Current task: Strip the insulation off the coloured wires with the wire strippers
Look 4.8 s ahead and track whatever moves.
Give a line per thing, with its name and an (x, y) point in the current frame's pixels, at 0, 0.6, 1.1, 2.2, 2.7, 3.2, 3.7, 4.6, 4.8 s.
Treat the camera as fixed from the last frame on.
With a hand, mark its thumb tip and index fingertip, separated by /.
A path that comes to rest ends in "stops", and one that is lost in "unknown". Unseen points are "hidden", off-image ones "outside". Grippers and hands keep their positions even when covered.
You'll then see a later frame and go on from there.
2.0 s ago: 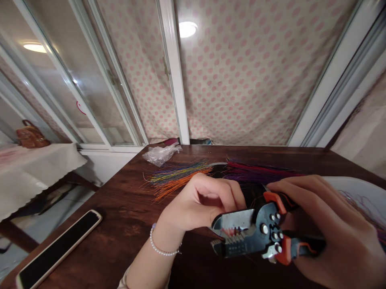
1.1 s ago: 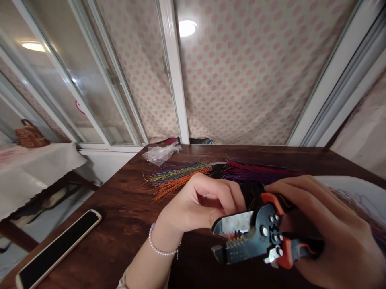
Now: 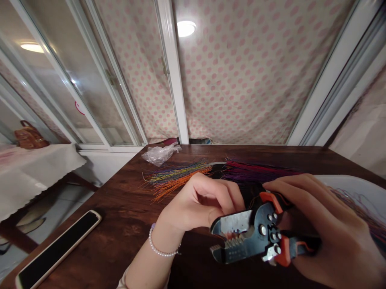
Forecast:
orange and black wire strippers: (270, 230) (271, 228) (270, 228) (270, 226) (269, 225) (270, 227) (269, 227) (268, 216) (265, 210)
left hand: (243, 221)/(218, 229) (245, 220)/(219, 228) (244, 222)/(218, 231) (244, 219)/(215, 228) (244, 218)/(216, 228) (246, 223)/(221, 230) (244, 221)/(219, 231) (238, 210)/(220, 216) (238, 206)/(223, 215)
right hand: (291, 222)/(264, 191) (292, 225)/(265, 190) (291, 222)/(263, 194) (290, 223)/(264, 190) (290, 223)/(263, 192) (288, 223)/(262, 193) (290, 222)/(263, 193) (292, 217)/(267, 196) (284, 215)/(262, 194)

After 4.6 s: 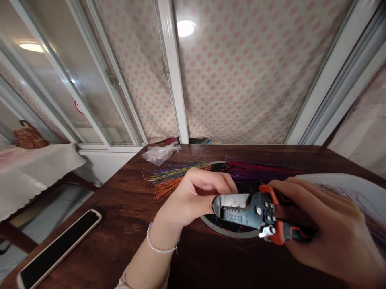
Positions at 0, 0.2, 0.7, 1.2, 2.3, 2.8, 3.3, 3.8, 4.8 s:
orange and black wire strippers: (267, 213) (264, 206) (264, 202) (267, 207) (271, 201) (269, 199) (262, 200) (257, 188) (259, 189)
left hand: (238, 204)/(220, 212) (238, 200)/(223, 211) (234, 198)/(224, 205) (234, 204)/(221, 210) (217, 167)/(219, 168) (215, 165)/(221, 164) (218, 162)/(214, 147) (234, 170)/(228, 161) (232, 171)/(228, 182)
right hand: (290, 213)/(266, 193) (283, 212)/(261, 190) (273, 217)/(251, 187) (286, 216)/(260, 184) (267, 219)/(257, 200) (267, 217)/(254, 196) (260, 211)/(249, 187) (268, 205)/(256, 180) (275, 208)/(261, 179)

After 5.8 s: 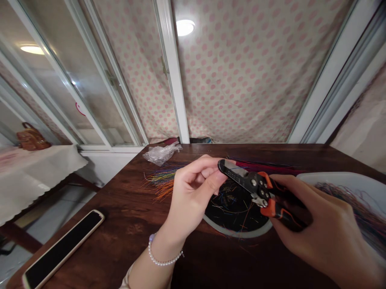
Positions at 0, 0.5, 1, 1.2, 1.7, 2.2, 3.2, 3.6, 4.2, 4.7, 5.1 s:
orange and black wire strippers: (261, 191) (270, 183) (284, 169) (263, 171) (244, 187) (244, 190) (258, 184) (237, 203) (217, 222) (215, 226) (213, 236)
thin blue wire: hidden hidden (233, 172) (209, 175) (168, 179) (204, 161) (211, 162) (195, 157) (194, 156) (197, 157) (211, 165)
left hand: (236, 171)/(239, 166) (244, 188)/(247, 210) (236, 202)/(255, 241) (196, 206)/(255, 207) (146, 149)/(164, 132) (219, 163)/(226, 186) (217, 164)/(215, 188) (204, 158)/(206, 183) (203, 154)/(220, 161) (206, 156)/(224, 161) (209, 166)/(222, 170)
right hand: (279, 208)/(264, 183) (278, 197)/(268, 175) (268, 187)/(264, 187) (259, 188)/(255, 189) (252, 205)/(240, 194) (256, 210)/(242, 188) (263, 194)/(258, 176) unknown

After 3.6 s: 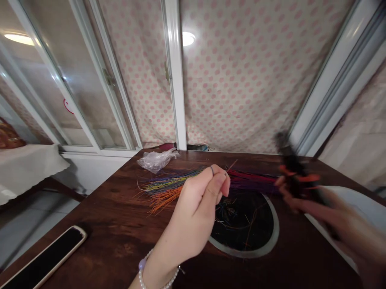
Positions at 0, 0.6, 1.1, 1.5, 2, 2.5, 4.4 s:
orange and black wire strippers: (248, 220) (221, 240) (218, 245) (225, 251) stops
thin blue wire: (212, 171) (208, 169) (212, 171) (227, 180) (251, 196) (255, 202) hidden
left hand: (223, 173)/(225, 203) (220, 168)/(238, 177) (222, 171)/(241, 176) (226, 182)/(239, 187) (258, 199)/(259, 204) (267, 204)/(269, 206) (218, 204)/(214, 199)

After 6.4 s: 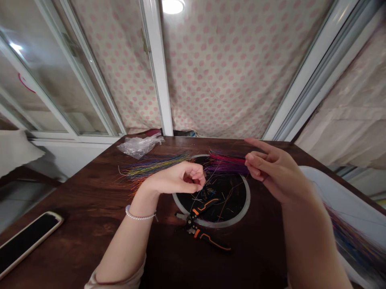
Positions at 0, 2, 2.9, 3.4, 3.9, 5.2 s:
thin blue wire: hidden (295, 257) (300, 246) (302, 248) (305, 244) hidden
thin orange wire: hidden hidden hidden hidden (184, 150) (131, 213)
right hand: (243, 154)/(242, 139) (251, 152)/(257, 160) (253, 149)/(257, 155) (250, 150)/(254, 156) (238, 159)/(234, 154) (229, 169)/(232, 164)

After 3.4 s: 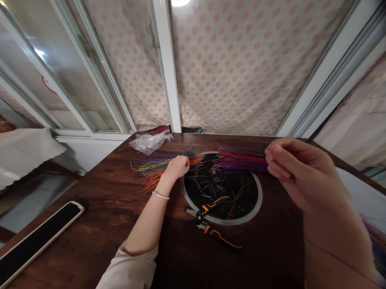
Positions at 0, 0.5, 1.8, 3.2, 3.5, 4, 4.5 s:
thin orange wire: hidden (193, 146) (146, 206) (238, 177) (239, 175) (236, 166) (239, 163)
left hand: (191, 166)/(189, 162) (187, 150)/(188, 151) (227, 168)/(235, 166) (231, 175)/(234, 186) (237, 176)/(231, 184) (221, 165)/(232, 162) (217, 181)/(239, 160)
right hand: (267, 146)/(271, 153) (252, 155)/(248, 150) (243, 166)/(247, 161) (252, 175)/(244, 185) (254, 178)/(250, 188) (250, 177)/(251, 186) unknown

